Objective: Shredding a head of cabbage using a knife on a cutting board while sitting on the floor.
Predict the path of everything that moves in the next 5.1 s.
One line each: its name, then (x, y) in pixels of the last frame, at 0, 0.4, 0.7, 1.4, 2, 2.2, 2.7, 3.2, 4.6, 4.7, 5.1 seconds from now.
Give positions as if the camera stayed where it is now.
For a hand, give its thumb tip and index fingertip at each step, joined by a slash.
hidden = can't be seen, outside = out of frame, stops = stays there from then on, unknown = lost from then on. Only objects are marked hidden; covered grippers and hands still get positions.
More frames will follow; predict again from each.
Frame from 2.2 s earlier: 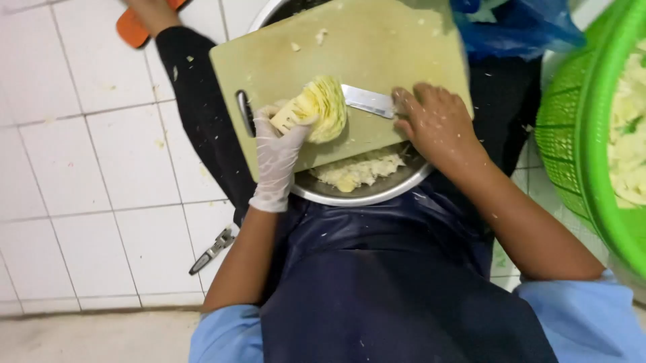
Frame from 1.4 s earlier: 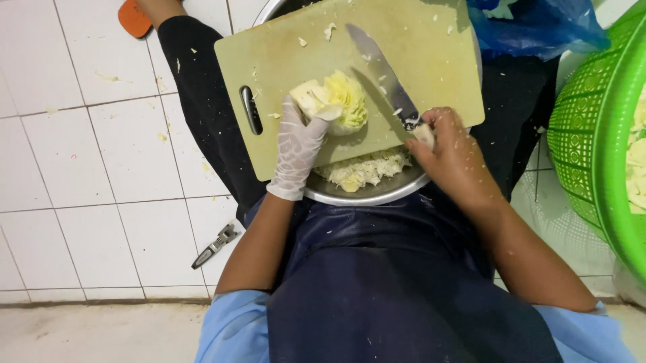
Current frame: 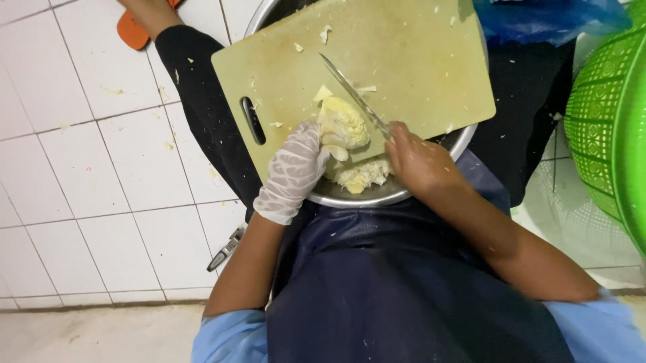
kitchen knife with cream handle: (376, 119) (363, 124) (373, 139) (363, 123) (360, 122) (376, 141) (384, 157) (379, 153) (390, 107) (402, 143) (385, 131)
pale cabbage wedge: (341, 125) (343, 129) (343, 129) (345, 133) (345, 134) (344, 135) (343, 134) (338, 135) (276, 115) (278, 107) (334, 125)
left hand: (331, 152)/(322, 127) (331, 152)/(330, 127) (336, 148)/(335, 130) (333, 156)/(330, 138) (333, 158)/(335, 137) (333, 156)/(333, 135) (337, 158)/(328, 140) (335, 156)/(328, 139) (278, 113)/(280, 102) (292, 115)/(287, 102) (331, 147)/(324, 121)
right hand: (387, 146)/(393, 131) (385, 157)/(383, 142) (389, 170)/(396, 167) (378, 146)/(387, 139) (375, 144)/(379, 139) (404, 165)/(402, 160) (411, 194)/(417, 186) (399, 185)/(405, 181) (417, 120)/(411, 110) (425, 153)/(424, 146) (404, 161)/(404, 138)

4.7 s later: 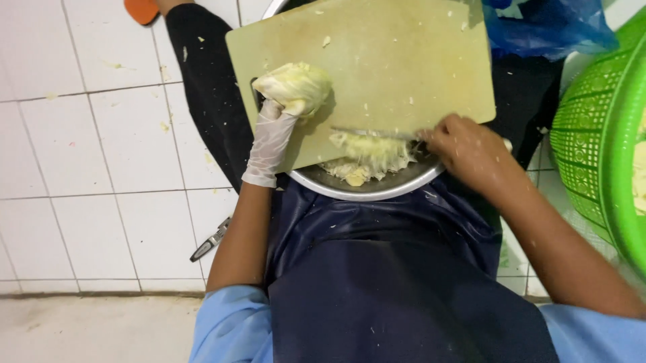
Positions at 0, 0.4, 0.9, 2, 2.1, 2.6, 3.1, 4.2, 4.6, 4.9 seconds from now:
kitchen knife with cream handle: (409, 137) (395, 123) (386, 126) (376, 128) (366, 119) (361, 117) (365, 122) (359, 115) (350, 125) (365, 138)
pale cabbage wedge: (295, 89) (347, 113) (341, 110) (342, 120) (345, 123) (345, 129) (344, 132) (342, 132) (339, 139) (341, 142)
left hand: (308, 98)/(304, 85) (342, 134)/(337, 108) (356, 127)/(330, 100) (337, 141)/(332, 121) (335, 139)/(332, 121) (332, 140)/(332, 126) (329, 142)/(328, 130) stops
right hand: (430, 148)/(430, 141) (411, 153)/(412, 132) (406, 154)/(410, 138) (396, 154)/(398, 147) (389, 145)/(382, 135) (386, 149)/(383, 139) (387, 146)/(388, 141) (377, 139)/(374, 124) (373, 149)/(372, 139) (380, 163)/(385, 163)

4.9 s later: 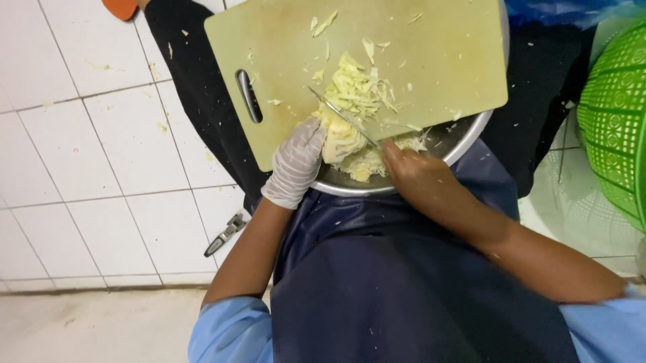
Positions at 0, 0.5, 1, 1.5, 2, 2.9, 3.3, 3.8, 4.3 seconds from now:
kitchen knife with cream handle: (364, 134) (367, 128) (355, 129) (354, 133) (353, 127) (343, 134) (358, 121) (337, 113) (339, 121)
pale cabbage wedge: (340, 136) (330, 124) (326, 128) (326, 130) (326, 130) (325, 137) (325, 134) (325, 127) (322, 130)
left hand: (323, 135)/(322, 123) (315, 129)/(309, 132) (331, 139)/(320, 126) (335, 148)/(319, 130) (337, 156)/(316, 130) (337, 160)/(320, 133) (332, 163)/(316, 127) (336, 153)/(320, 121) (335, 153)/(318, 121)
right hand: (383, 161)/(388, 160) (388, 155)/(397, 148) (383, 152)/(383, 147) (376, 157)/(388, 155) (373, 150)/(383, 144) (365, 157)/(374, 165) (375, 149)/(385, 138) (368, 138)/(369, 132) (368, 148)/(374, 141)

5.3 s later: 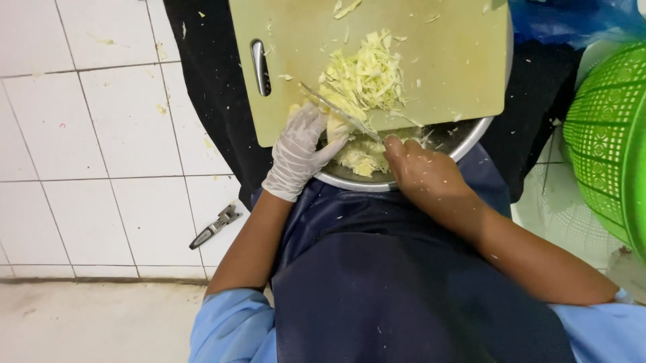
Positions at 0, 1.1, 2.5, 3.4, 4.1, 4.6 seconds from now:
kitchen knife with cream handle: (363, 127) (364, 124) (413, 22) (416, 131) (410, 120) (384, 110)
pale cabbage wedge: (331, 121) (329, 119) (305, 79) (267, 68) (308, 72) (349, 87)
left hand: (348, 139)/(332, 111) (346, 137)/(331, 124) (307, 99)/(294, 87) (282, 79)/(246, 50) (324, 86)/(290, 44) (350, 110)/(338, 96)
right hand: (387, 160)/(397, 155) (387, 150)/(398, 154) (439, 47)/(436, 25) (452, 138)/(433, 124) (432, 121)/(421, 108) (405, 150)/(411, 132)

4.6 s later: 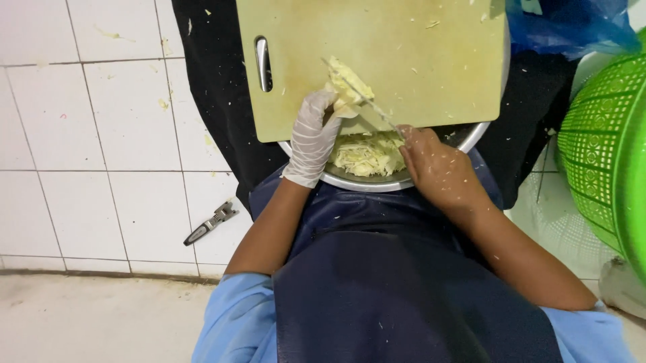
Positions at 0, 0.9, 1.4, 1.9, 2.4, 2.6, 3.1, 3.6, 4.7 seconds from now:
kitchen knife with cream handle: (380, 111) (371, 92) (360, 95) (361, 96) (355, 89) (359, 93) (358, 96) (358, 99) hidden
pale cabbage wedge: (346, 88) (339, 90) (335, 100) (334, 99) (334, 99) (335, 100) (335, 100) (335, 101) (594, 49)
left hand: (347, 110)/(335, 96) (337, 111)/(330, 94) (339, 110)/(330, 95) (341, 109)/(331, 97) (334, 109)/(326, 103) (336, 110)/(328, 104) (334, 106)/(330, 100) (351, 107)/(331, 90) (595, 58)/(599, 46)
right hand: (399, 151)/(405, 133) (376, 117)/(384, 104) (376, 127)/(380, 113) (374, 127)/(382, 114) (363, 119)/(371, 107) (371, 125)/(381, 114) (370, 125)/(379, 115) (369, 129)/(377, 112) (517, 197)/(505, 158)

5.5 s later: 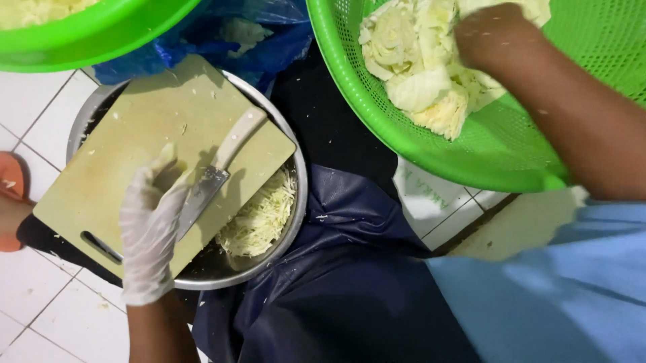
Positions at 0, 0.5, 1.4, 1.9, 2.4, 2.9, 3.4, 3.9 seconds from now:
kitchen knife with cream handle: (215, 171) (215, 171) (215, 171) (203, 177) (221, 179) (205, 195) stops
large leafy cabbage wedge: (429, 101) (403, 115) (197, 307) (98, 249) (99, 226) (97, 250) (85, 260) (92, 257)
loose cabbage leaves: hidden hidden hidden (184, 228) (184, 228) (170, 168) (159, 205) (174, 199)
left hand: (188, 177)/(174, 153) (190, 201)/(179, 180) (242, 309)/(169, 224) (85, 245)/(91, 235) (105, 221)/(92, 214) (96, 241)/(93, 230) (89, 271)/(92, 229) (99, 265)/(104, 233)
right hand: (428, 77)/(428, 37) (417, 118)/(431, 94) (288, 191)/(265, 156) (214, 185)/(191, 176) (247, 168)/(232, 158) (186, 201)/(172, 177) (152, 207)/(146, 197) (166, 239)/(155, 232)

